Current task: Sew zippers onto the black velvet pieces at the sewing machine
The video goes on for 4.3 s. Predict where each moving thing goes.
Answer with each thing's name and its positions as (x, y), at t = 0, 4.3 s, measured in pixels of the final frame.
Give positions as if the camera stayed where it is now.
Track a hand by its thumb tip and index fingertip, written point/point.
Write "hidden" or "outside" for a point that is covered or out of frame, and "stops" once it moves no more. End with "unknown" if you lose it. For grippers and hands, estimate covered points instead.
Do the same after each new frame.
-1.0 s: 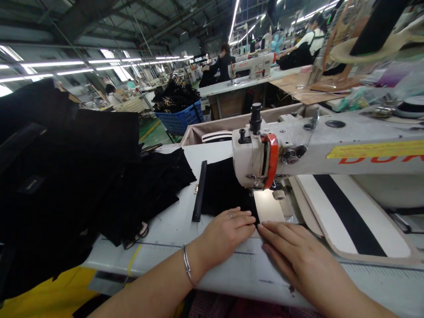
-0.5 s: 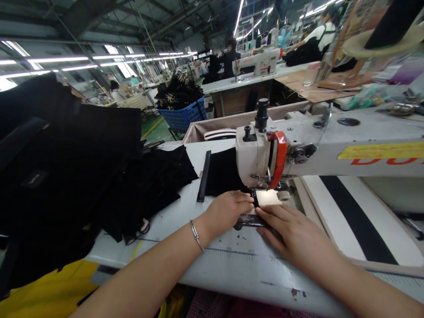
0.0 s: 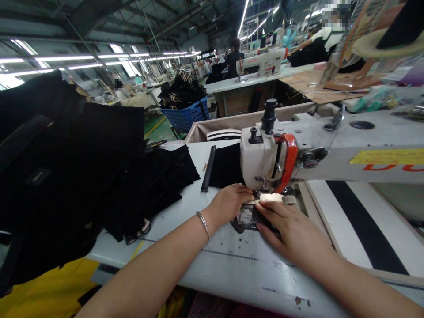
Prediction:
beige fabric panel: (361, 223) (267, 257)
left hand: (250, 200)/(256, 200) (254, 232)/(259, 212)

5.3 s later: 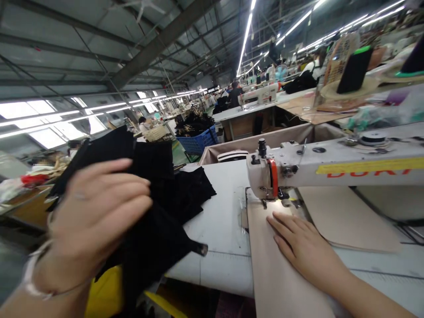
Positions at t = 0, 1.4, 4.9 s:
beige fabric panel: (282, 265) (299, 276) (285, 228)
black velvet piece with zipper: (152, 247) (249, 260) (242, 217)
left hand: (141, 208)/(158, 206) (262, 214)/(266, 210) (272, 268)/(279, 269)
right hand: (278, 239)/(269, 218) (280, 230)/(269, 212) unknown

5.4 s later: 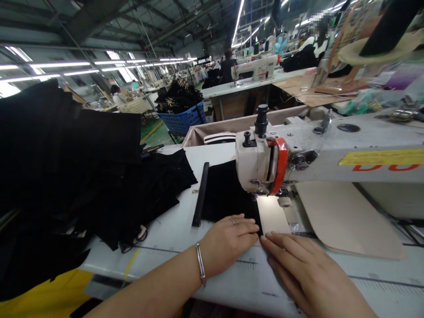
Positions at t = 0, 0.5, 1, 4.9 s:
beige fabric panel: (272, 216) (268, 205) (267, 201) hidden
black velvet piece with zipper: (225, 194) (221, 178) (220, 170) hidden
beige fabric panel: (344, 218) (344, 218) (344, 218) (257, 249)
left hand: (253, 242)/(260, 240) (249, 216)/(255, 217) (247, 203)/(254, 204) (162, 195)/(168, 182)
right hand: (277, 264)/(263, 241) (268, 235)/(258, 219) (265, 223)/(257, 205) (262, 249)/(257, 223)

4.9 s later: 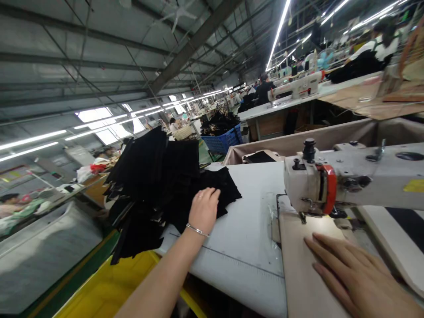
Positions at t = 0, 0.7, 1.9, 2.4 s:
beige fabric panel: (315, 269) (324, 291) (345, 306) outside
black velvet piece with zipper: (202, 196) (236, 252) (261, 268) (288, 284)
left hand: (218, 203)/(222, 193) (255, 224)/(258, 219) (281, 216)/(278, 215) (297, 224)/(297, 225)
right hand: (321, 277)/(312, 246) (318, 266)/(306, 241) (324, 256)/(310, 233) (319, 256)/(309, 231)

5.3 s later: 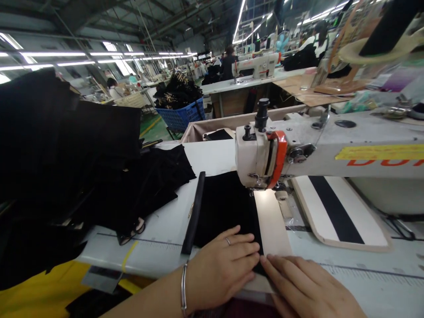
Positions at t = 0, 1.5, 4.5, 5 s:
beige fabric panel: (272, 230) (265, 202) hidden hidden
black velvet piece with zipper: (222, 215) (222, 175) hidden hidden
beige fabric panel: (335, 210) (335, 210) (266, 260) (265, 257)
left hand: (256, 275)/(264, 260) (246, 212)/(254, 211) (253, 226)/(259, 210) (253, 219)/(259, 206)
right hand: (282, 286)/(262, 264) (265, 235)/(258, 215) unknown

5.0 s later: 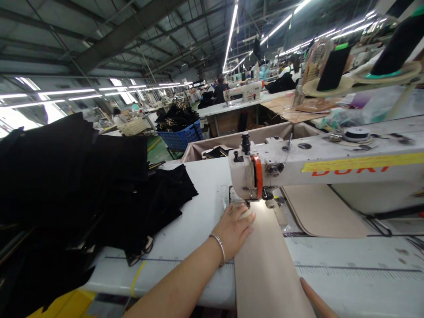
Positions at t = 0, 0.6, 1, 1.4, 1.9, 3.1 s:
beige fabric panel: (266, 265) (255, 248) (252, 248) (257, 253) (268, 274) (286, 281)
black velvet piece with zipper: hidden (140, 202) (146, 199) (144, 213) (209, 256) (235, 271)
left hand: (253, 230)/(257, 217) (124, 196)/(134, 183) (146, 183)/(150, 180) (145, 197)/(151, 193) (229, 216)/(226, 201) (245, 214)/(244, 215)

